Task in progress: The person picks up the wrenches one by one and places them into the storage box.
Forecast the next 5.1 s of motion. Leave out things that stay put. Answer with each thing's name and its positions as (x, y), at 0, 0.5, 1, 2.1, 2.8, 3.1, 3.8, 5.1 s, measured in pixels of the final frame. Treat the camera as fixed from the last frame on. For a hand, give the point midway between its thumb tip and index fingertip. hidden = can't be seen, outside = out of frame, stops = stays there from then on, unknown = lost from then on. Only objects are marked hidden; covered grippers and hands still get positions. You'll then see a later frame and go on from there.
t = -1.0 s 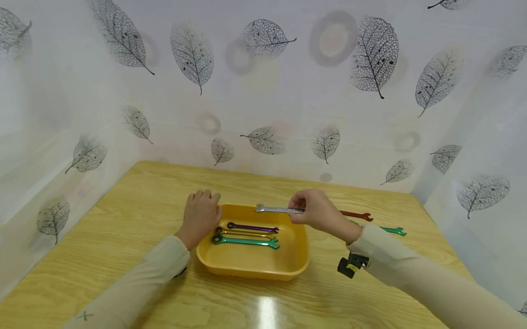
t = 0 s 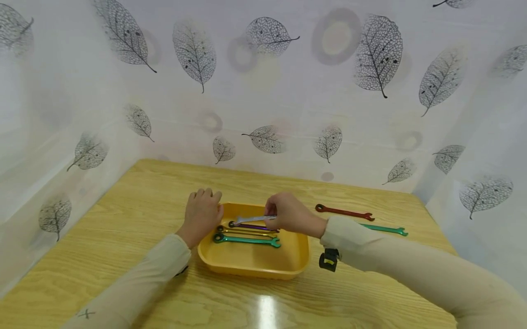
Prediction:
silver open-end wrench: (256, 218) (247, 226) (240, 233) (235, 242) (243, 247) stops
right hand: (265, 222) (255, 230) (248, 235) (249, 243) (248, 244) (248, 245) (247, 245) (254, 235)

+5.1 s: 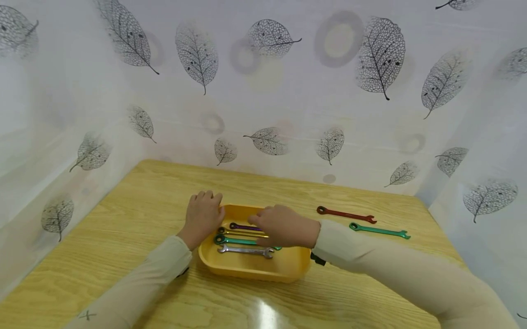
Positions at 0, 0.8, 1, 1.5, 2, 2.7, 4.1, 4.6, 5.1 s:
right hand: (255, 237) (270, 214) (278, 211) (306, 204) (334, 201) (362, 201) (373, 222) (377, 227) (379, 231)

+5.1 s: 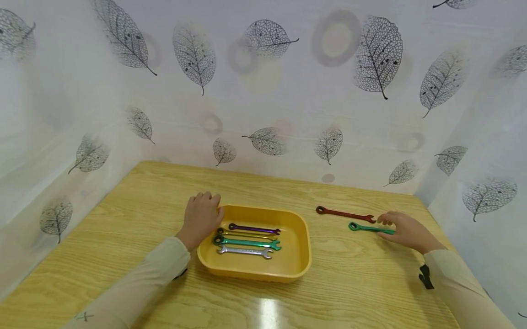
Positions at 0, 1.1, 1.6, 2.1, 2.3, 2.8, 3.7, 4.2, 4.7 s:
right hand: (378, 231) (377, 233) (380, 233) (383, 233) (383, 233) (385, 233) stops

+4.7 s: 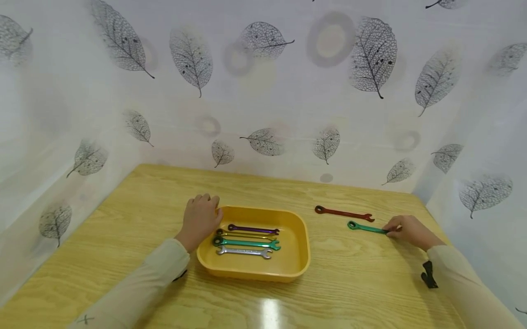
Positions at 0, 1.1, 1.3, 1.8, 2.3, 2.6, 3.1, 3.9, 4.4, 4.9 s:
green ratchet wrench: (376, 229) (380, 229) (381, 228) (383, 225) (385, 219) (384, 216) (376, 210) (361, 203) (348, 201) (333, 201)
right hand: (385, 235) (391, 235) (391, 235) (393, 231) (396, 226) (396, 223) (390, 217) (375, 210) (362, 209) (348, 208)

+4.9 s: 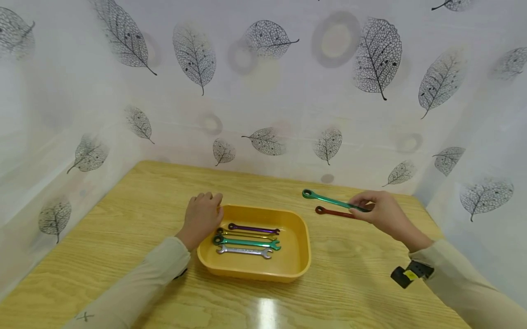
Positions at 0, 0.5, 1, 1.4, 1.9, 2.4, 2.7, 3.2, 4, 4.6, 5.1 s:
green ratchet wrench: (335, 202) (320, 203) (303, 205) (287, 209) (267, 215) (253, 222) (246, 225) (240, 230) (238, 228) (239, 228) (241, 231)
right hand: (350, 209) (335, 211) (319, 212) (304, 214) (283, 218) (268, 224) (262, 226) (255, 230) (247, 229) stops

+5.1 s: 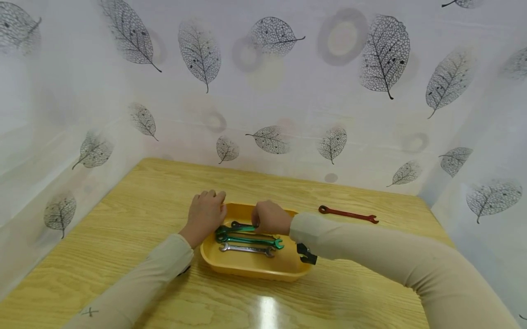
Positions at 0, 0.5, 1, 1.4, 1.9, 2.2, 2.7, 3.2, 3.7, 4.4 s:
right hand: (252, 231) (255, 232) (256, 234) (258, 234) (258, 234) (258, 234) (257, 238) (258, 234) (267, 227) (292, 203)

